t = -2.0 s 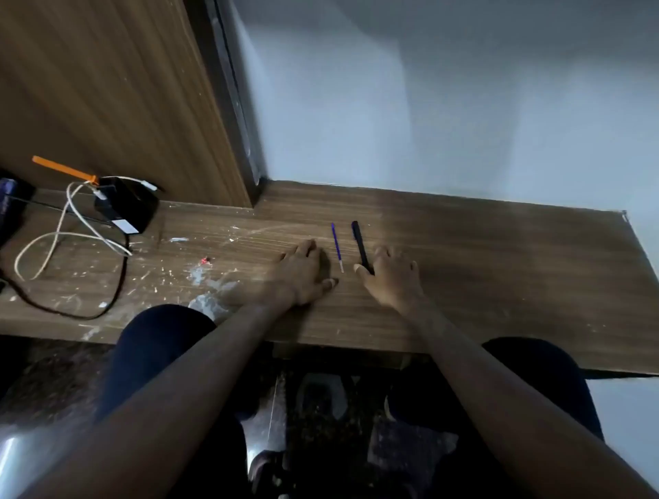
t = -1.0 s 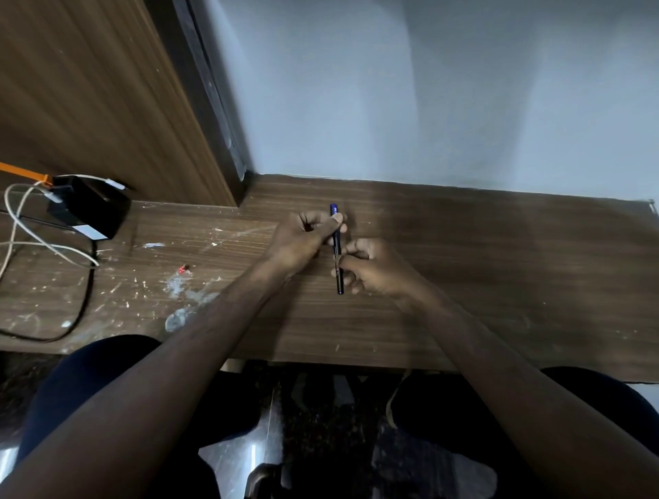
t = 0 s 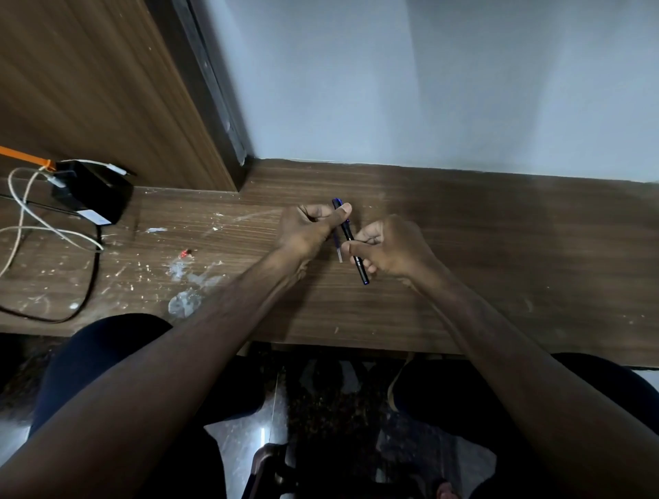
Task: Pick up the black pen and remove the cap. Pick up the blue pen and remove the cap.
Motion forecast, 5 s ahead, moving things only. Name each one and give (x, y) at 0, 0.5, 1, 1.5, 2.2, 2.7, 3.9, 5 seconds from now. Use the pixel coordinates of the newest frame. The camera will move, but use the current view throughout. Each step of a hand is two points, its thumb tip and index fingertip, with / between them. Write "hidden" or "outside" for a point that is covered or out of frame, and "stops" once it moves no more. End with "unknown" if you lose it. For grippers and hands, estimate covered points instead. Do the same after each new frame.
black pen barrel: (357, 261) (361, 293) (367, 276) (362, 269) (350, 253) (355, 256) (366, 258) (376, 240)
black pen cap: (341, 210) (300, 181) (316, 236) (316, 242) (316, 251) stops
blue-tipped pen grip section: hidden (346, 252) (354, 238) (351, 227) (326, 213) (331, 215) (337, 217) (323, 218)
left hand: (350, 208)/(345, 223) (304, 176)/(312, 189) (324, 238)/(312, 242) (347, 217)/(355, 230) (335, 207)/(337, 210) (340, 208)/(341, 217) (348, 205)/(346, 218) (334, 208)/(329, 219)
right hand: (345, 246)/(351, 256) (349, 281)/(354, 284) (352, 262)/(363, 268) (348, 247)/(351, 254) (347, 262)/(349, 264) (348, 237)/(342, 248) (341, 245)/(354, 241) (356, 235)/(355, 242)

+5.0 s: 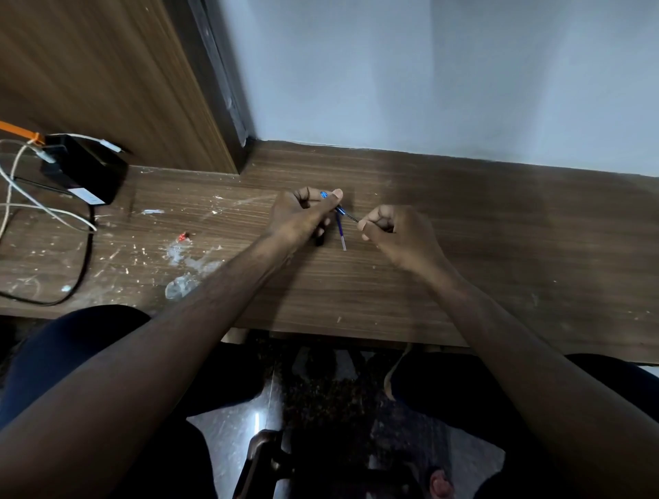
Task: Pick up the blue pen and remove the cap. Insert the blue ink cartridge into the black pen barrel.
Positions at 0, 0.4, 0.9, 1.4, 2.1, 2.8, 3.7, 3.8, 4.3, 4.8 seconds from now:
black pen barrel: (383, 227) (391, 225) (390, 227) (404, 257) (408, 238) (400, 238) (385, 245) (384, 243) (394, 234) (405, 224)
blue-tipped pen grip section: (332, 202) (323, 222) (335, 249) stops
blue ink cartridge: (340, 223) (340, 223) (340, 223) (340, 223) (341, 220) (345, 204) (370, 178) (372, 177) (365, 181) (353, 214)
black and white ink cartridge: (352, 217) (367, 216) (364, 220) (355, 210) (376, 225) stops
left hand: (340, 193)/(335, 205) (335, 216)/(323, 227) (350, 218)/(334, 232) (328, 179)/(329, 191) (344, 207)/(327, 209) (345, 196)/(336, 206) (344, 186)/(349, 183) (347, 174)/(354, 164) (349, 177)/(342, 162) (331, 211)/(330, 211)
right hand: (363, 222)/(361, 229) (373, 219)/(372, 222) (365, 223)/(367, 228) (376, 247)/(379, 249) (394, 251)/(395, 251) (388, 238)/(383, 237) (377, 242)/(372, 246) (376, 243)/(373, 247) (388, 236)/(387, 238) (388, 216)/(381, 218)

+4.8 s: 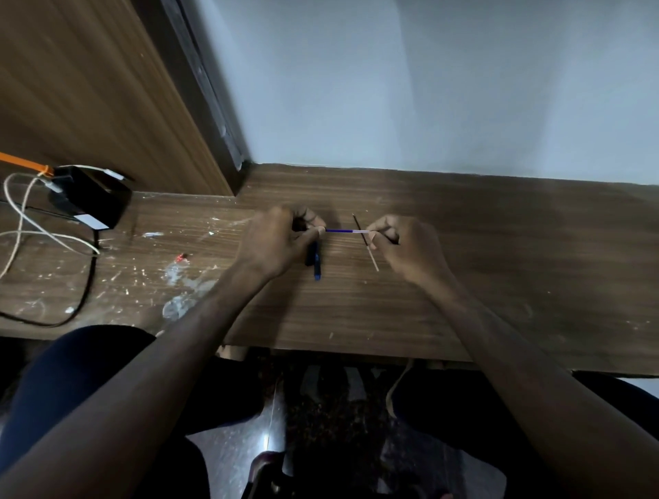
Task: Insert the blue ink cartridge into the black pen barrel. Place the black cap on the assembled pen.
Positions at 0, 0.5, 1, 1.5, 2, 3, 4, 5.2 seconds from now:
black pen barrel: (392, 240) (387, 238) (354, 260) (354, 260) (353, 259) (354, 270) (362, 243) (365, 245)
blue-tipped pen grip section: (317, 266) (317, 266) (317, 266) (314, 267) (324, 240) (323, 205) (334, 212) (335, 211)
blue ink cartridge: (338, 231) (337, 225) (341, 232) (341, 230) (350, 223) (341, 235) hidden hidden
left hand: (319, 229)/(319, 229) (320, 221)/(321, 221) (334, 201)/(330, 193) (329, 266)/(301, 258) (327, 247)/(313, 257) (327, 206)/(329, 215) (343, 207)/(340, 221) (337, 216)/(342, 213)
right hand: (375, 233)/(369, 234) (372, 236)/(369, 230) (340, 250)/(345, 241) (339, 248)/(345, 239) (346, 242)/(349, 221) (345, 252)/(346, 242) (356, 226)/(355, 228) (353, 231)/(352, 235)

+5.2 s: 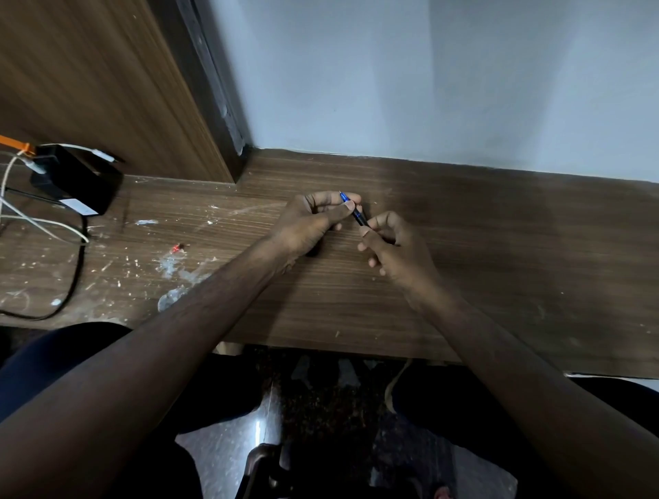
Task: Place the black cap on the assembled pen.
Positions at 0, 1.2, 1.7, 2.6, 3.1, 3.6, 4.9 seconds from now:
black pen barrel: (376, 240) (365, 247) (376, 263) (362, 271) (374, 269) (370, 271) (347, 252)
black pen cap: (313, 249) (313, 249) (319, 230) (328, 198) (352, 218) (358, 218) (345, 211)
blue-tipped pen grip section: (349, 204) (347, 206) (354, 223) (342, 227) hidden hidden hidden
black and white ink cartridge: (368, 219) (368, 219) (368, 219) (368, 219) (368, 219) hidden (378, 228)
left hand: (348, 209)/(352, 204) (344, 196)/(356, 200) (327, 239)/(304, 236) (333, 197)/(324, 191) (355, 219)/(347, 209) (362, 226)/(354, 214) (352, 233)/(339, 239)
right hand: (364, 224)/(363, 229) (357, 228)/(345, 241) (363, 246)/(359, 245) (348, 250)/(350, 245) (358, 240)/(358, 251) (359, 241)/(357, 248) (375, 245)/(380, 253)

